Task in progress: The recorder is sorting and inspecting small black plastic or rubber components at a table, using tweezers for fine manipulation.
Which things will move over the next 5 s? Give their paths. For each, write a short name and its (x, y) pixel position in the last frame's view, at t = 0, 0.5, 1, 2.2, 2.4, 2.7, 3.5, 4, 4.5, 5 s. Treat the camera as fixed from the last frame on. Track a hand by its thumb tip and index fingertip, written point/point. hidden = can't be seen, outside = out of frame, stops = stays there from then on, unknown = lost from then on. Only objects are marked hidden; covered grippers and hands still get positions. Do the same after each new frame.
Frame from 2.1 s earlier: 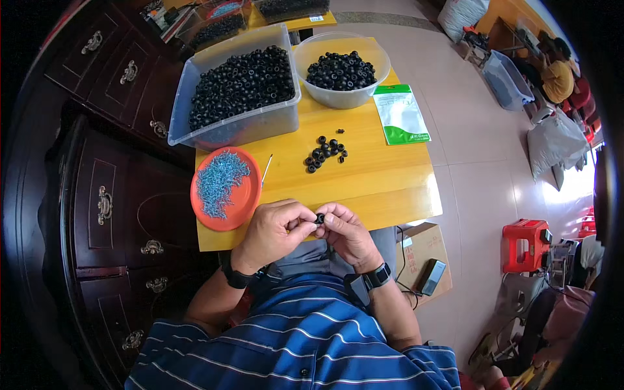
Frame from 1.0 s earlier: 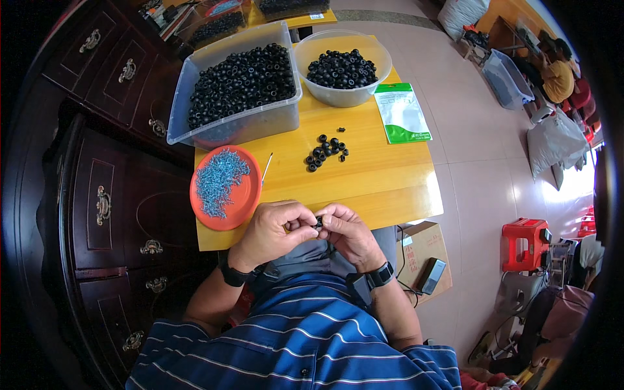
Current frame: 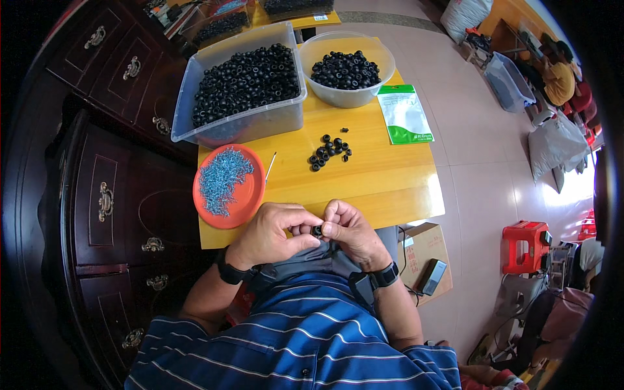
black plastic ring component: (317, 231) (319, 236) (320, 232) (317, 228) (315, 227) (316, 227) (311, 228) (302, 225) stops
left hand: (316, 244)/(319, 228) (321, 246)/(318, 233) (321, 246)/(324, 229) (317, 235)/(319, 219) (314, 235)/(318, 216) (315, 235)/(316, 220) (315, 236)/(311, 223) (308, 232)/(304, 220) (300, 233)/(299, 219) (298, 233)/(296, 221)
right hand: (323, 224)/(328, 223) (325, 227)/(331, 226) (327, 226)/(332, 225) (325, 224)/(332, 221) (320, 225)/(330, 222) (326, 219)/(328, 219) (320, 217)/(321, 219) (310, 219)/(314, 218) (304, 217)/(307, 215) (303, 221)/(306, 221)

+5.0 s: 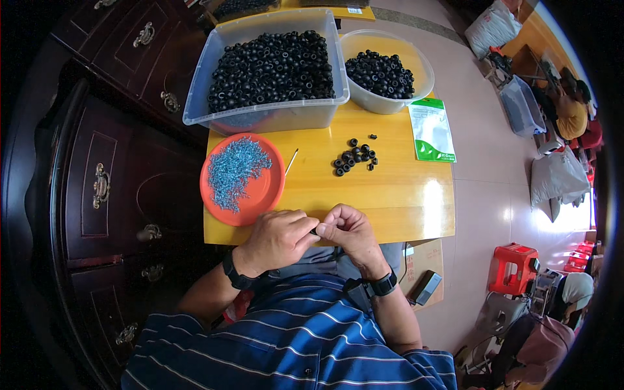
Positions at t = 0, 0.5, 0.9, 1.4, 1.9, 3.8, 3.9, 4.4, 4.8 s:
black plastic ring component: (314, 231) (316, 228) (331, 215) hidden hidden hidden hidden hidden hidden
black plastic ring component: (371, 154) (371, 154) (371, 154) (371, 154) (371, 154) (371, 154) (371, 154) (365, 151) (379, 138)
tiny blue metal spring: hidden hidden hidden hidden hidden (271, 209) (279, 212) (281, 213) (284, 212)
left hand: (314, 237)/(314, 226) (315, 234)/(314, 220) (322, 246)/(317, 209) (290, 232)/(288, 222) (248, 199)/(248, 193) (266, 212)/(267, 206) (273, 214)/(274, 209) (276, 216)/(277, 211) (280, 215)/(281, 210)
right hand: (320, 226)/(324, 226) (324, 221)/(326, 218) (336, 211)/(338, 208) (392, 125)/(390, 120) (389, 174)/(390, 170) (376, 149)/(378, 146) (377, 148)/(381, 147) (365, 151)/(366, 144) (374, 145)/(379, 139)

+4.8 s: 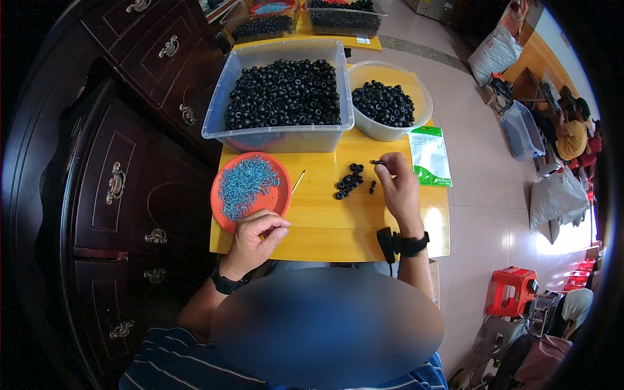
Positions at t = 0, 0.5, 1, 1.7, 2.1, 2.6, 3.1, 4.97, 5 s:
black plastic ring component: (379, 163) (364, 225) (380, 243) (381, 242) (373, 240) (373, 237) (372, 234) (390, 230) (391, 229)
tiny blue metal spring: (289, 227) (324, 234) (359, 242) (364, 238) hidden hidden hidden hidden hidden
left hand: (284, 229)/(286, 225) (318, 237)/(320, 232) (352, 243)/(356, 237) (359, 239)/(361, 234) (351, 236)/(355, 232) (351, 238)/(356, 226) (356, 239)/(355, 229) (366, 204)/(365, 194) (366, 201)/(365, 192)
right hand: (375, 169)/(380, 164) (356, 230)/(358, 217) (371, 241)/(363, 230) (359, 244)/(360, 234) (350, 244)/(353, 236) (352, 242)/(357, 232) (357, 238)/(361, 229) (386, 227)/(378, 220) (386, 227)/(379, 220)

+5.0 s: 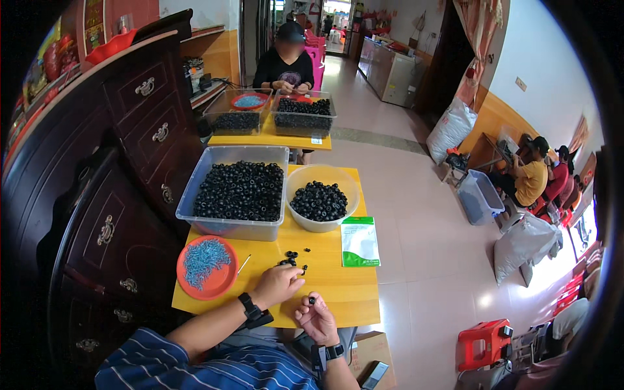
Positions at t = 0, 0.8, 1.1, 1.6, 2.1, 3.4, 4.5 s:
black plastic ring component: (312, 300) (315, 297) (315, 296) (318, 297) (295, 298) (270, 303) (261, 306)
small black plastic insert: (302, 272) hidden hidden hidden (270, 295) (263, 304) (256, 306)
left hand: (302, 281)/(302, 274) (307, 272)/(304, 270) (305, 277)/(303, 274) (301, 288)/(298, 286) (272, 297)/(272, 293) (262, 303)/(265, 300) (255, 307)/(255, 303)
right hand: (318, 301)/(312, 296) (321, 299)/(314, 291) (320, 298)/(316, 292) (323, 299)/(318, 292) (301, 299)/(294, 293) (278, 302)/(272, 297) (269, 303)/(263, 299)

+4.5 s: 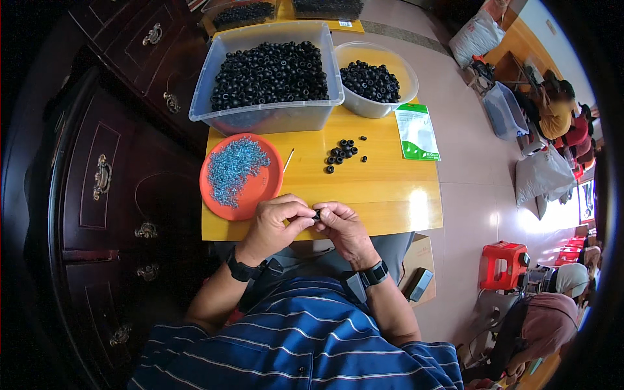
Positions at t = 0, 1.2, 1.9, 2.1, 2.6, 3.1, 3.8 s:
black plastic ring component: (317, 215) (318, 224) (320, 223) (320, 221) (327, 228) stops
left hand: (310, 218)/(311, 213) (314, 235)/(322, 218) (322, 233)/(325, 219) (323, 230)/(323, 216) (330, 237)/(327, 226) (329, 234)/(326, 223) (325, 235)/(325, 223)
right hand: (325, 209)/(316, 205) (327, 216)/(327, 214) (329, 217)/(329, 216) (327, 213)/(327, 213) (335, 220)/(334, 218) (334, 217)/(331, 214) (332, 225)/(330, 217)

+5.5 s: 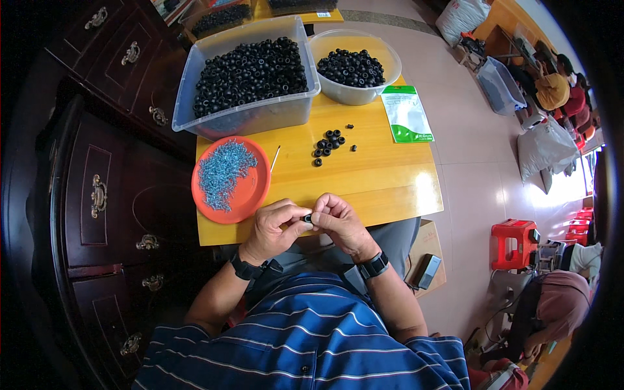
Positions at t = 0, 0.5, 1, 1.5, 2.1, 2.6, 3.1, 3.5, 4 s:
black plastic ring component: (318, 162) (318, 162) (318, 162) (318, 162) (318, 162) (318, 162) (318, 162) (320, 165) (335, 180)
small black plastic insert: (350, 127) (350, 127) (350, 127) (350, 127) (351, 139) hidden hidden hidden hidden
left hand: (310, 224)/(309, 214) (307, 227)/(304, 209) (304, 223)/(304, 219) (307, 224)/(305, 221) (305, 223)/(304, 219) (272, 209)/(271, 204) (257, 183)/(258, 175) (257, 186)/(254, 184) (281, 206)/(278, 204)

